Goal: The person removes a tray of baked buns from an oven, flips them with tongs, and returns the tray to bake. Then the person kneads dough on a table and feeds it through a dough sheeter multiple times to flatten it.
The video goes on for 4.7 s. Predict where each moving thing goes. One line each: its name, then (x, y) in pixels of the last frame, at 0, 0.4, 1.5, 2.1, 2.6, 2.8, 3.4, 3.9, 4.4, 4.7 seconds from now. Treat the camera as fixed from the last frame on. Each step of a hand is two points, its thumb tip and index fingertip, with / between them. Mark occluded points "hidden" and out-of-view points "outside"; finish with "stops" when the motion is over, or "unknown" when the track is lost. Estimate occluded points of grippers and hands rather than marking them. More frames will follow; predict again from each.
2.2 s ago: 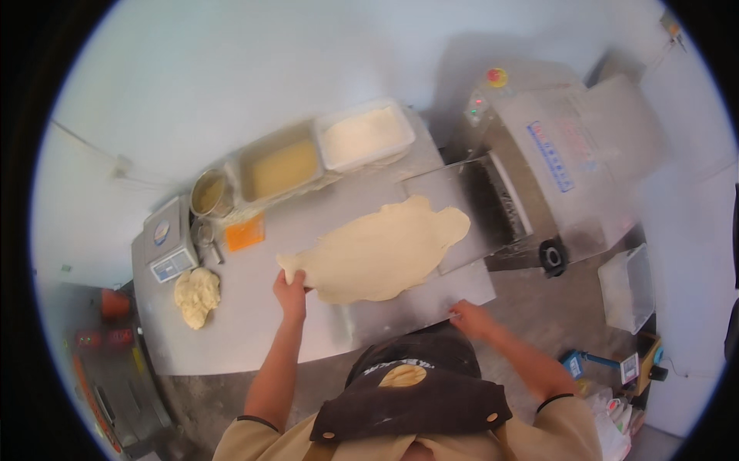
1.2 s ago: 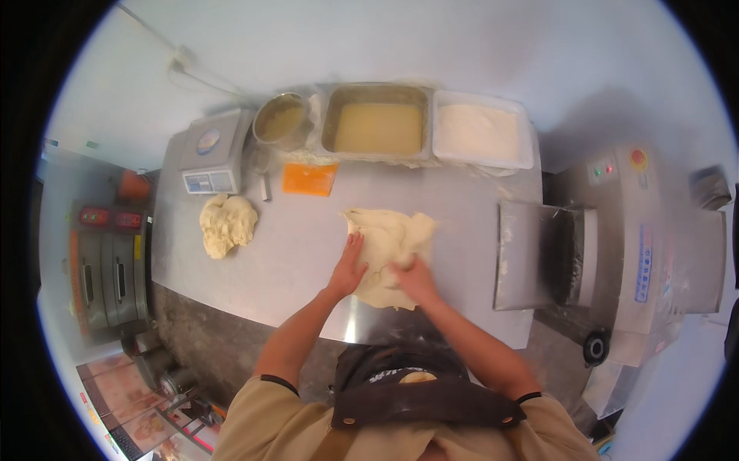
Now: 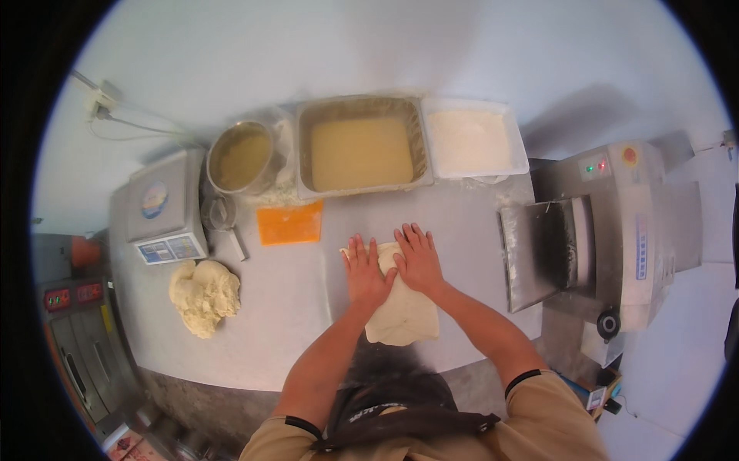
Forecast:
flattened dough sheet: (398, 295) (396, 291) (683, 285) (699, 222) (667, 219) (665, 222) (656, 209) (624, 270) (619, 293) (608, 341)
left hand: (394, 270)/(370, 239) (380, 278)/(344, 249) (630, 258)/(624, 255) (519, 262)/(518, 263) (528, 256)/(525, 258) (538, 242)/(534, 245) (548, 220)/(548, 221) (520, 240)/(512, 235) (483, 262)/(477, 255) (419, 283)/(415, 273)
right hand: (397, 263)/(402, 235) (390, 267)/(394, 248) (694, 281)/(694, 265) (708, 212)/(707, 200) (675, 213)/(679, 202) (679, 228)/(684, 217) (567, 357)/(565, 359) (544, 346)/(541, 349) (532, 343)/(530, 344) (511, 355)/(509, 354)

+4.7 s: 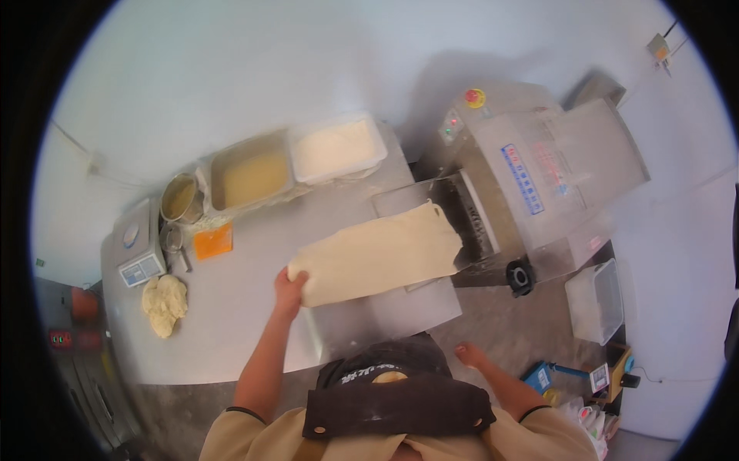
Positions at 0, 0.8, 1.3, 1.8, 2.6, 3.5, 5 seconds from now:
flattened dough sheet: (376, 256) (304, 273) (262, 265) (275, 271) (301, 278) (636, 140) (576, 162)
left hand: (306, 272)/(306, 265) (303, 290)/(280, 263) (288, 294)/(267, 274) (302, 299)/(270, 278) (312, 282)/(307, 266) (541, 120)/(522, 102) (452, 226)/(452, 233)
right hand: (455, 350)/(455, 350) (374, 273)/(382, 274) (298, 283)/(300, 267) (303, 289)/(305, 262) (339, 263)/(331, 221) (637, 116)/(631, 99) (575, 149)/(579, 152)

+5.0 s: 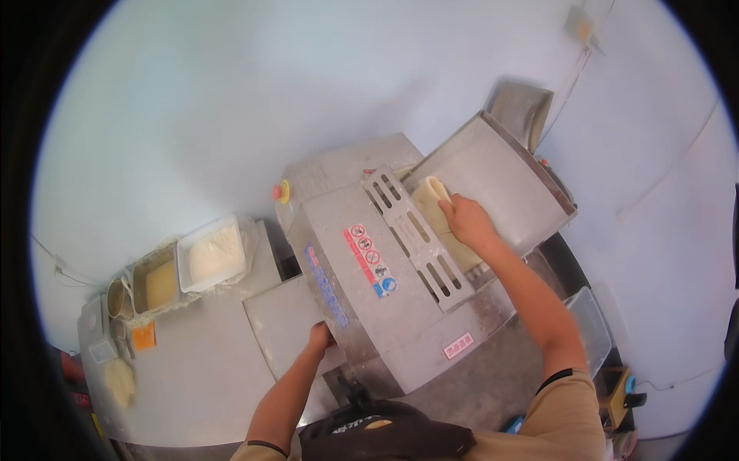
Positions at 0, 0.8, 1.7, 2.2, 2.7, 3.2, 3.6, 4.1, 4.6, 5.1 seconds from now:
flattened dough sheet: (442, 221) hidden (291, 339) (196, 370) (196, 370) (196, 370) hidden hidden hidden hidden
left hand: (331, 318)/(337, 323) (343, 306)/(350, 308) (250, 346)/(254, 345) (151, 400)/(151, 398) outside outside outside outside unknown
right hand: (445, 202)/(456, 203) (524, 302)/(522, 306) (434, 364)/(437, 373) (284, 275)/(283, 260) (277, 264)/(277, 254) (239, 430)/(242, 419) (180, 444)/(181, 435) (123, 456)/(122, 451) (117, 429)/(119, 424) (109, 426)/(112, 424)

